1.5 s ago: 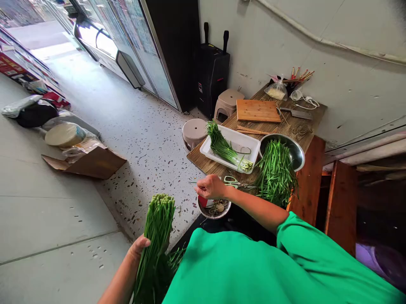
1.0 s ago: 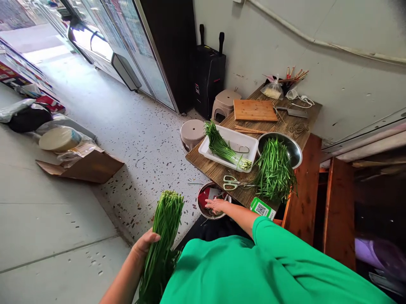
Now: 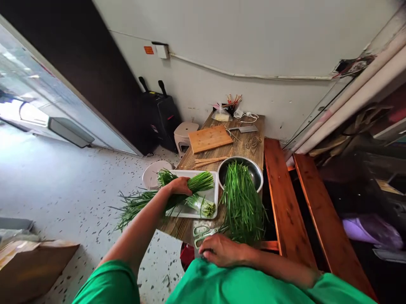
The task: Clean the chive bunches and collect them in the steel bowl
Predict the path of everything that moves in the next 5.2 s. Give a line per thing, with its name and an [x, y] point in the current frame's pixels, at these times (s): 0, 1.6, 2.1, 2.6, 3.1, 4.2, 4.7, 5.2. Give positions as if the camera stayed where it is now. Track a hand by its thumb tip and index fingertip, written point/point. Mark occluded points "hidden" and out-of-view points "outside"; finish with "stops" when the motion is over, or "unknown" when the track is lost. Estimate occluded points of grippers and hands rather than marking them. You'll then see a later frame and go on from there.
bunch of green chives: [170, 193] [181, 184] [185, 181] [185, 182] [175, 177] outside outside outside
left hand: [190, 193]/[191, 187] [193, 189]/[196, 184] [189, 183]/[190, 181] [193, 186]/[194, 180] [184, 175]/[181, 176] outside outside outside
right hand: [206, 255]/[199, 255] [198, 188]/[199, 184] [198, 183]/[200, 183] [196, 177]/[197, 175] [185, 200]/[185, 187] outside outside outside/[130, 301]

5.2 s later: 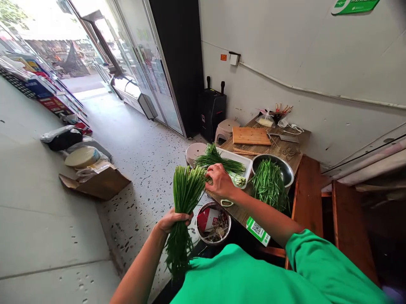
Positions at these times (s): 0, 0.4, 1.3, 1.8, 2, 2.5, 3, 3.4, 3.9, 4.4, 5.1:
bunch of green chives: [182, 215] [181, 234] [169, 262] [171, 257] [174, 256] [180, 249] [181, 245] [180, 247] [173, 256] [176, 255] [183, 254]
left hand: [189, 218]/[190, 218] [187, 231]/[189, 232] [176, 261]/[176, 263] [177, 266]/[179, 263] [182, 262]/[185, 254] [190, 251]/[184, 246] [193, 252]/[190, 248] [191, 252]/[188, 248] [183, 255]/[182, 253] [185, 259]/[185, 255] [190, 258]/[190, 259]
right hand: [205, 184]/[204, 180] [208, 189]/[209, 189] [199, 210]/[200, 205] [212, 202]/[217, 205] [201, 211]/[200, 203] [204, 213]/[201, 205] [215, 191]/[214, 194] [218, 191]/[219, 192] [213, 202]/[215, 204] [211, 192]/[210, 195] [208, 214]/[208, 213]

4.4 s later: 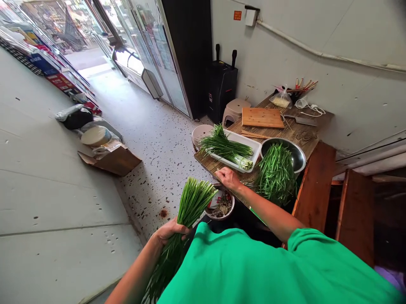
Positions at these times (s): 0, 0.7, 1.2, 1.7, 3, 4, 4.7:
bunch of green chives: [180, 228] [186, 228] [188, 227] hidden [168, 229] stops
left hand: [187, 232]/[188, 229] [192, 232]/[192, 233] [192, 232]/[194, 234] unknown
right hand: [214, 174]/[214, 176] [210, 194]/[211, 193] [213, 191]/[213, 191] [215, 187]/[214, 182] [207, 206]/[206, 202] [223, 175]/[223, 178] [208, 198]/[206, 194]

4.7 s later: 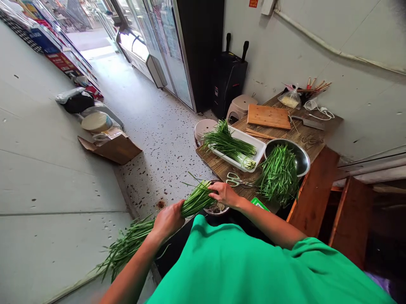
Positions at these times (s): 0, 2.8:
right hand: [209, 196]/[207, 192] [211, 185]/[209, 186]

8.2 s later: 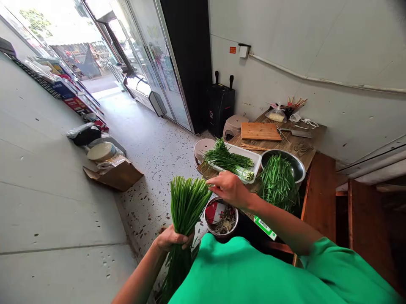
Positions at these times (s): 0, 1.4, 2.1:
right hand: [209, 188]/[207, 189] [202, 197]/[203, 193] [205, 195]/[201, 188]

